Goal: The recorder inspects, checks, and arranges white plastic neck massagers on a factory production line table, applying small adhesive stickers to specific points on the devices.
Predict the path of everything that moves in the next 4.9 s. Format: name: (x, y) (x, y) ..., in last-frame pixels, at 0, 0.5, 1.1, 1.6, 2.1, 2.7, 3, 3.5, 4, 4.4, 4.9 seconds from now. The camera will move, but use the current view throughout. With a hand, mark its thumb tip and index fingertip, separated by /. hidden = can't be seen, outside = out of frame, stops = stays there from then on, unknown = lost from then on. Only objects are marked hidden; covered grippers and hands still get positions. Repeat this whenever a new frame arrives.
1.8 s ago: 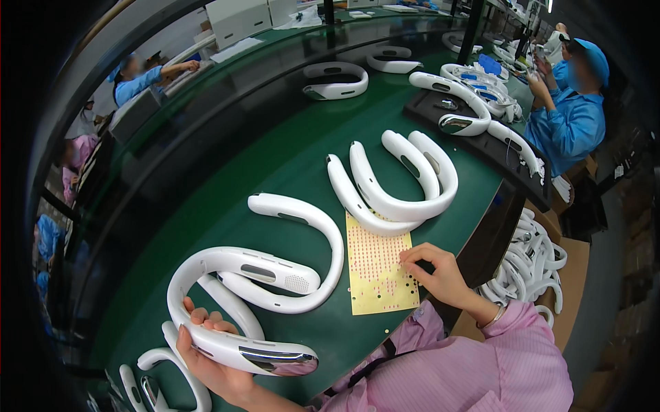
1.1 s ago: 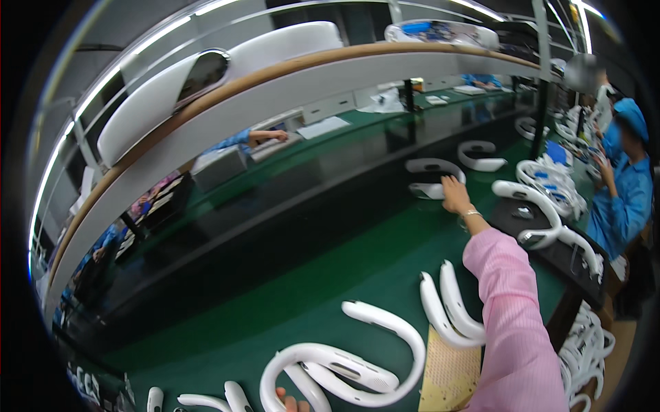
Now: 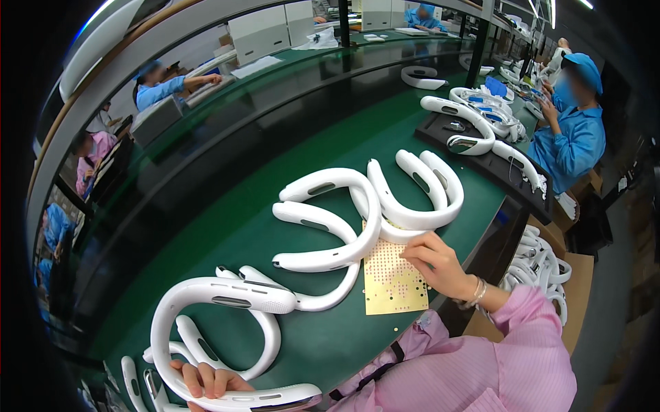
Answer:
white neck massager: (169, 304) (176, 287) (184, 284) (186, 286) (193, 281) (191, 285) (188, 291) (186, 295) (188, 294) (190, 300) (192, 300)
left hand: (193, 411)/(170, 365) (204, 411)/(178, 362) (205, 398)/(180, 347) (203, 396)/(182, 346) (203, 392)/(184, 342) (204, 394)/(184, 345) (202, 396)/(183, 350) (207, 397)/(183, 350) (208, 393)/(188, 342) (209, 400)/(191, 349) (216, 402)/(194, 351)
right hand: (407, 267)/(405, 259) (411, 280)/(411, 273) (415, 275)/(415, 270) (414, 287)/(412, 272) (412, 282)/(413, 274) (418, 285)/(412, 276) (416, 280)/(414, 273) (417, 280)/(415, 272) (422, 285)/(419, 279) (416, 277)/(416, 269) (412, 278)/(410, 272)

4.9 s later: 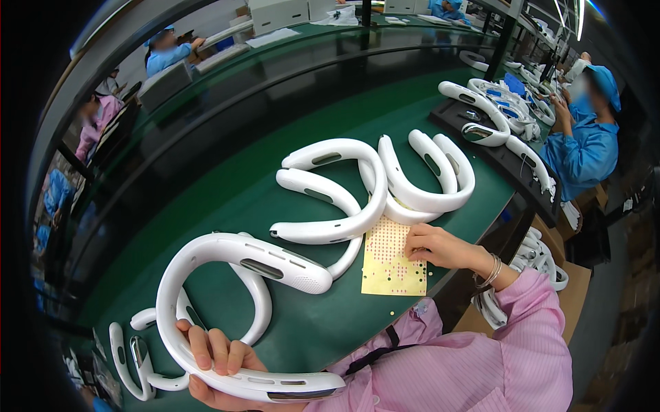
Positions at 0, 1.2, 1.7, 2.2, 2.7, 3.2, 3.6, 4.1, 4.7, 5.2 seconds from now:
white neck massager: (180, 264) (125, 328) (123, 336) (123, 354) (129, 381) (527, 115) (552, 252) (538, 256) (529, 254) (532, 256)
left hand: (196, 378)/(178, 320) (158, 367)/(142, 330) (153, 370)/(142, 342) (161, 389)/(144, 358) outside/(157, 394) (246, 338)/(245, 316) (237, 327)/(230, 311) (223, 330)/(235, 313) (236, 332)/(242, 315) (259, 325)/(247, 304)
right hand: (413, 262)/(412, 255) (299, 346)/(288, 339) (283, 341)/(277, 333) (273, 338)/(244, 333) (307, 404)/(262, 377) (515, 243)/(533, 228) (525, 282)/(535, 281) (510, 281)/(521, 282) (505, 266)/(513, 261) (508, 263)/(517, 263)

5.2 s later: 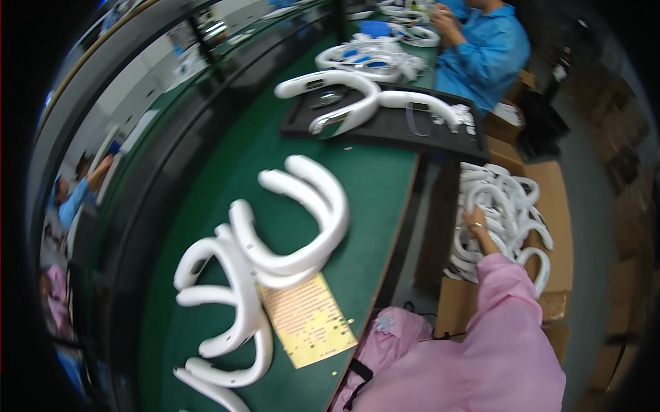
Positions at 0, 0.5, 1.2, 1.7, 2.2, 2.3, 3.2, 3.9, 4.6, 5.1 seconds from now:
white neck massager: (232, 260) (232, 260) (118, 322) (152, 389) (145, 400) (141, 399) (155, 401) outside outside (162, 403)
left hand: outside (239, 390)/(213, 372) outside/(186, 376) outside outside outside outside outside/(212, 390) outside outside/(188, 394)
right hand: (463, 212)/(474, 205) (467, 205)/(477, 200) (478, 173)/(481, 163) (242, 352)/(225, 355) (219, 378)/(206, 362) (224, 389)/(213, 360) (230, 374)/(226, 360) outside (168, 373)/(182, 362) (144, 298)/(154, 292)

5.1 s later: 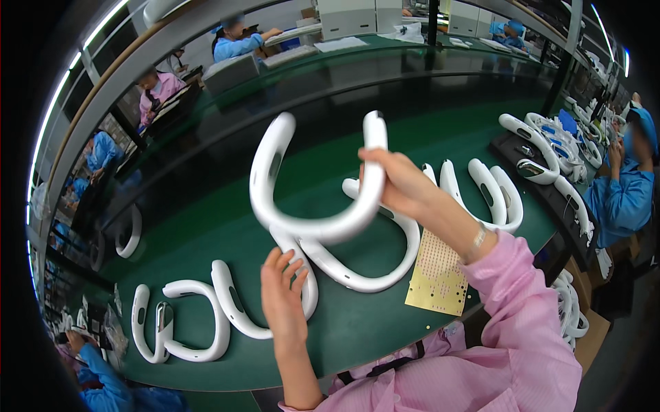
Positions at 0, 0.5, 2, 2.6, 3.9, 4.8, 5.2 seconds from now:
white neck massager: (320, 230) (433, 97) stops
white neck massager: (392, 278) (420, 209) (353, 217) (345, 218) (357, 316) (301, 137) (301, 137)
white neck massager: (507, 226) (507, 226) (507, 226) (507, 226) (507, 226) (491, 231) (500, 267)
left hand: (264, 266)/(282, 251) (380, 311)/(365, 276) (335, 295)/(350, 268) (263, 302)/(290, 278) (251, 264)/(288, 262) (328, 270)/(325, 257) (418, 328)/(411, 254)
right hand: (361, 151)/(360, 156) (415, 175)/(398, 164) (387, 228)/(365, 248) (416, 240)/(391, 236) (408, 199)/(385, 223) (480, 247)/(485, 227) (497, 310)/(475, 272)

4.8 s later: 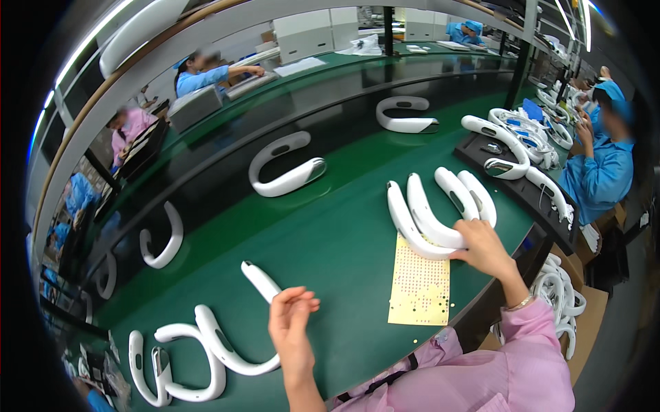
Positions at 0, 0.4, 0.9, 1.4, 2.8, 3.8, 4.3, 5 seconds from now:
white neck massager: (464, 239) (467, 286) (299, 260) (318, 253) (292, 270) (340, 340) (294, 307) (191, 284)
left hand: (304, 302)/(301, 289) (398, 348)/(379, 281) (261, 329)/(293, 314) (303, 335)/(322, 303) (288, 305)/(302, 287) (236, 299)/(275, 292) (230, 303)/(253, 282) (246, 298)/(240, 288)
right hand: (455, 255)/(458, 235) (474, 322)/(444, 291) (408, 272)/(365, 269) (384, 256)/(357, 272) (377, 336)/(332, 280) (358, 212)/(353, 238) (331, 218)/(335, 217) (350, 318)/(324, 303)

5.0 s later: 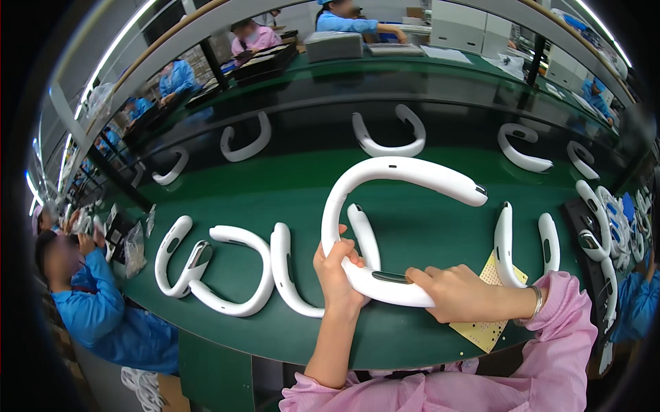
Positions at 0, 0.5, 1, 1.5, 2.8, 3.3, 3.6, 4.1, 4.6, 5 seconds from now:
white neck massager: (335, 201) (300, 127) (355, 137) stops
white neck massager: (392, 151) (392, 151) (434, 148) (506, 252) (472, 229) (450, 212) (438, 228) (482, 269) (437, 323) (412, 203)
left hand: (350, 240)/(344, 228) (322, 230)/(319, 214) (348, 240)/(346, 220) (395, 308)/(427, 288) (427, 301)/(437, 280) (373, 257)/(377, 243) (400, 264)/(406, 247) (398, 327)/(379, 265) (340, 240)/(370, 248) (340, 241)/(352, 226)
right hand: (429, 304)/(414, 280) (354, 185)/(348, 162) (439, 165)/(437, 148) (530, 243)/(493, 199) (466, 260)/(446, 259) (501, 293)/(482, 255) (471, 319)/(468, 258) (498, 250)/(514, 220) (490, 219)/(470, 229) (453, 163)/(445, 170)

